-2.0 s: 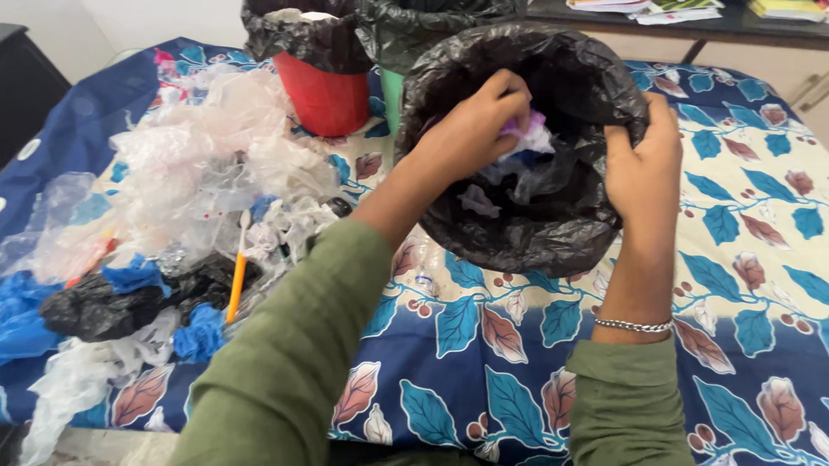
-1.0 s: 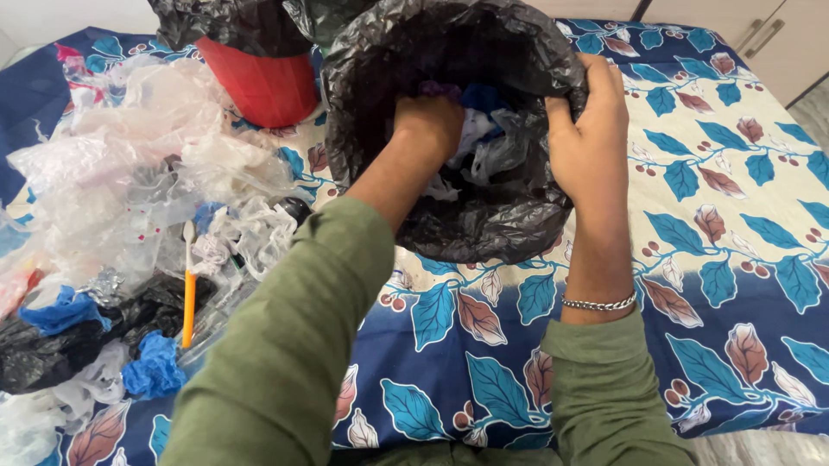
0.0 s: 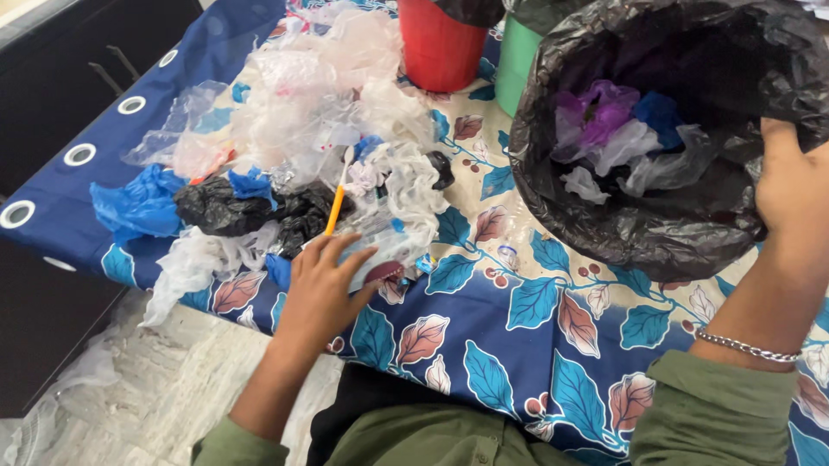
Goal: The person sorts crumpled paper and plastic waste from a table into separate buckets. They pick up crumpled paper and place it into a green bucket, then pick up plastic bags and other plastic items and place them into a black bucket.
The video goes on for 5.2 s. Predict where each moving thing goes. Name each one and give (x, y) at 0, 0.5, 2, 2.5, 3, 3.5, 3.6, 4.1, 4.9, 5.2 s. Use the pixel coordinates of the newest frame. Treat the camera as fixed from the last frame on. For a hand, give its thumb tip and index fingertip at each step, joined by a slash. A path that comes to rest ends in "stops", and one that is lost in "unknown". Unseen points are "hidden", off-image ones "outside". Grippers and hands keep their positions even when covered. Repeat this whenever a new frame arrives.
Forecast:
bucket lined with black bag: (667, 136) (674, 137) (645, 146) (643, 147) (659, 145) (657, 141) (656, 142) (648, 144) (649, 151) (650, 151)
small crumpled blue plastic: (277, 271) (277, 271) hidden (610, 91) (604, 105) stops
blue and silver plastic packet: (386, 246) (386, 246) (386, 246) (386, 246) (386, 246) (386, 246) (369, 242) (435, 250) (497, 287) (503, 285)
left hand: (373, 288)/(370, 248) (381, 286)/(375, 245) (624, 99)/(632, 98) (610, 138)/(617, 130) (411, 272)/(408, 245) (376, 288)/(389, 244) (378, 285)/(388, 244) (390, 274)/(398, 255) (470, 301)/(482, 290) (483, 315)/(487, 292)
right hand: (769, 117)/(786, 108) (774, 118)/(784, 125) (747, 136)/(791, 113) (743, 136)/(785, 118) (760, 139)/(797, 116) (758, 137)/(795, 116) (754, 138)/(792, 116) (749, 140)/(787, 121) (752, 125)/(784, 119) (752, 127)/(788, 117)

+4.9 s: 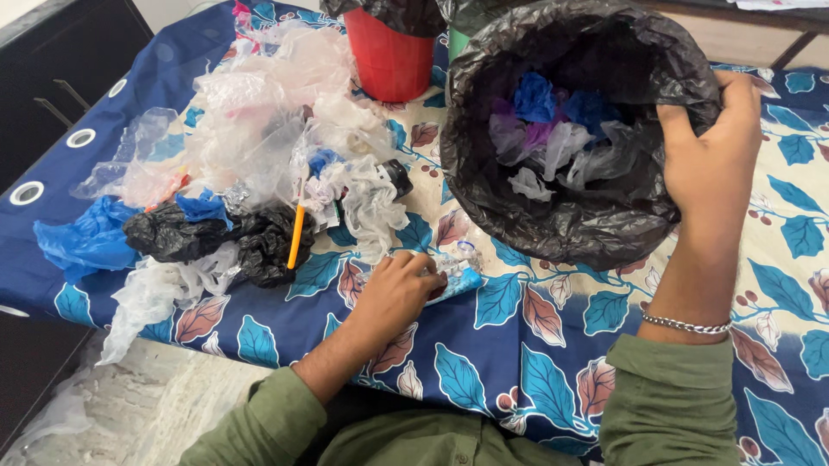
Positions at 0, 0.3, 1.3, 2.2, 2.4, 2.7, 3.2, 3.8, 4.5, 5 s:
bucket lined with black bag: (580, 133) (580, 133) (568, 137) (568, 138) (565, 136) (561, 137) (572, 136) (588, 137) (584, 134) (582, 133)
blue and silver plastic packet: (447, 276) (454, 273) (460, 280) (530, 156) (542, 135) (559, 106) (553, 118) stops
small shiny wrapper: (376, 273) (376, 273) (376, 273) (376, 273) (376, 273) (376, 273) (376, 273) (377, 269) (375, 263) (538, 187)
left hand: (433, 293)/(444, 282) (446, 306)/(449, 284) (440, 300)/(448, 278) (560, 102)/(558, 108) (559, 116)/(556, 122) (543, 142)/(539, 143) (471, 148)/(467, 136) (378, 285)/(384, 265) (385, 267)/(382, 257) (515, 190)/(515, 184)
right hand: (665, 100)/(693, 91) (665, 102)/(695, 89) (659, 107)/(690, 93) (666, 105)/(694, 86) (663, 109)/(691, 89) (661, 109)/(690, 88) (667, 105)/(699, 76) (678, 100)/(705, 77) (675, 98)/(703, 78) (676, 101)/(702, 84)

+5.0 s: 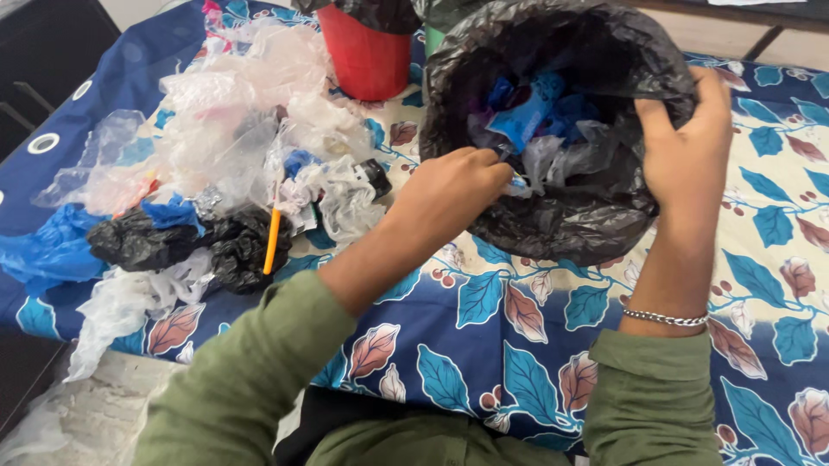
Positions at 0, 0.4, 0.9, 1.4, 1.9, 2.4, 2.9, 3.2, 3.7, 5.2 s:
bucket lined with black bag: (557, 131) (552, 133) (550, 134) (556, 131) (558, 134) (553, 133) (544, 141) (541, 144) (544, 142) (558, 140)
small shiny wrapper: (516, 185) (506, 179) (496, 174) (488, 169) stops
orange and white toothbrush: (275, 227) (275, 227) (275, 227) (275, 227) (275, 222) (289, 232) (489, 171) (513, 105) hidden (490, 126)
crumpled white plastic bag: (347, 201) (347, 201) (347, 201) (347, 201) (347, 201) (347, 201) (347, 201) (347, 201) (347, 201) (402, 236)
left hand: (493, 189)/(493, 182) (497, 150)/(511, 143) (502, 122)/(502, 124) (390, 188)/(385, 178) (284, 254)/(268, 236) (267, 274)/(258, 259) (449, 211)/(448, 195) (485, 129)/(488, 134) (502, 134)/(500, 137) (388, 233)/(400, 227)
right hand: (645, 99)/(669, 81) (641, 103)/(666, 84) (637, 101)/(664, 83) (645, 106)/(670, 85) (637, 114)/(665, 103) (639, 118)/(665, 99) (629, 113)/(662, 94) (631, 113)/(666, 89) (636, 110)/(665, 90) (642, 106)/(665, 95)

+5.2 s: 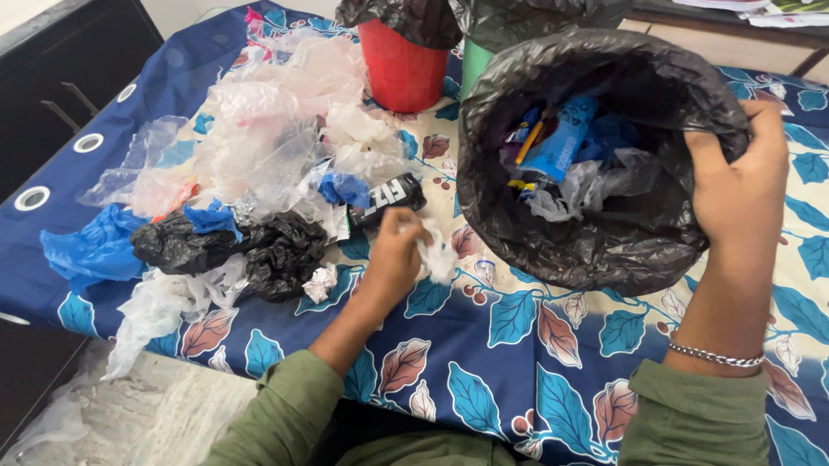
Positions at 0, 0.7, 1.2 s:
bucket lined with black bag: (601, 160) (580, 176) (584, 170)
crumpled white plastic bag: (431, 251) (428, 262) (579, 186)
left hand: (416, 246)/(428, 241) (424, 254)/(434, 235) (551, 183)/(568, 146)
right hand: (696, 130)/(722, 119) (683, 144)/(693, 106) (695, 139)/(702, 103)

